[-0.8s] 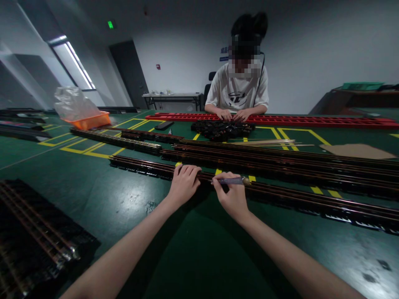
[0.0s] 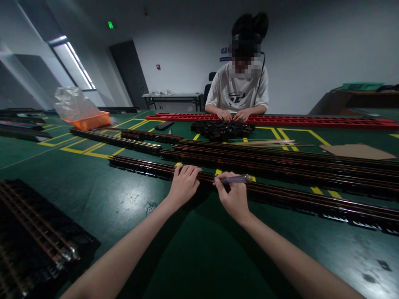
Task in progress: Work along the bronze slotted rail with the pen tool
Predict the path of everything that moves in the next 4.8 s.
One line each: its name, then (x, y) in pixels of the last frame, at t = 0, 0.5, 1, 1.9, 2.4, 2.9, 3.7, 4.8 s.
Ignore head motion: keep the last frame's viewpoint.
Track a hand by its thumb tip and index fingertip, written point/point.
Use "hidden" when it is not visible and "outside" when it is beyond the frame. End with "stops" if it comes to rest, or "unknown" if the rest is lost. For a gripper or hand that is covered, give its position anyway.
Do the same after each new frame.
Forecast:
long dark bronze slotted rail: (244, 188) (238, 185) (238, 185) (235, 184) (233, 184) (231, 185) (228, 184) (226, 182)

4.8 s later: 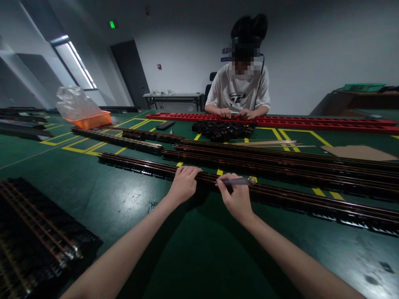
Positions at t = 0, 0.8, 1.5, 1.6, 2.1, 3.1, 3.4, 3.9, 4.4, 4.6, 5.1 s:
purple-grey pen tool with brass end: (237, 181) (243, 187) (241, 186) (241, 186) (244, 185) (245, 186) (249, 185) (254, 185) stops
left hand: (192, 179)/(203, 173) (203, 182)/(203, 173) (202, 180)/(203, 172) (203, 180)/(205, 173) (203, 181)/(212, 174) (200, 181)/(212, 174) (206, 184)/(213, 174) (213, 184)/(213, 176) stops
right hand: (219, 180)/(217, 184) (225, 184)/(222, 187) (224, 184)/(222, 187) (225, 184)/(222, 187) (227, 183)/(224, 187) (227, 183)/(224, 187) (231, 183)/(228, 187) (235, 182)/(231, 188) stops

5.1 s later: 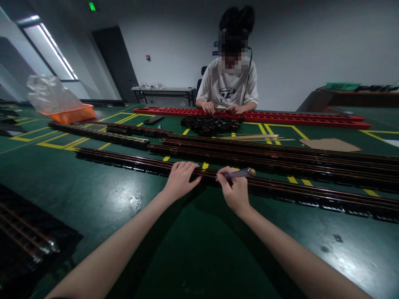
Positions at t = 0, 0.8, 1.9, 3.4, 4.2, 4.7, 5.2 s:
purple-grey pen tool with brass end: (236, 174) (244, 184) (244, 183) (247, 181) stops
long dark bronze slotted rail: (214, 177) (213, 177) (212, 177) (209, 176) (208, 176) stops
left hand: (199, 176)/(198, 168) (198, 176)/(199, 168) (196, 173)/(201, 167) (190, 174)/(201, 167) (190, 174)/(200, 167) (185, 173)/(197, 166) (197, 177)/(198, 168)
right hand: (219, 174)/(216, 179) (225, 180)/(222, 182) (224, 180)/(222, 181) (227, 179)/(225, 183) stops

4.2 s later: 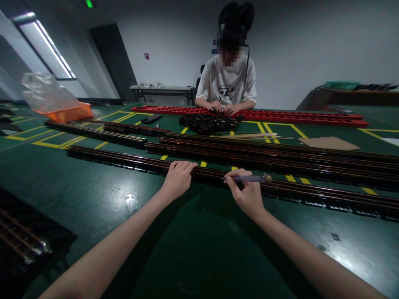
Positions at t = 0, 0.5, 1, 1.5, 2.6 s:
long dark bronze slotted rail: (206, 174) (204, 174) (203, 175) (203, 175) (197, 174)
left hand: (187, 173)/(198, 166) (183, 172)/(195, 165) (194, 176)/(196, 167) (196, 173)/(197, 167) (188, 173)/(198, 167)

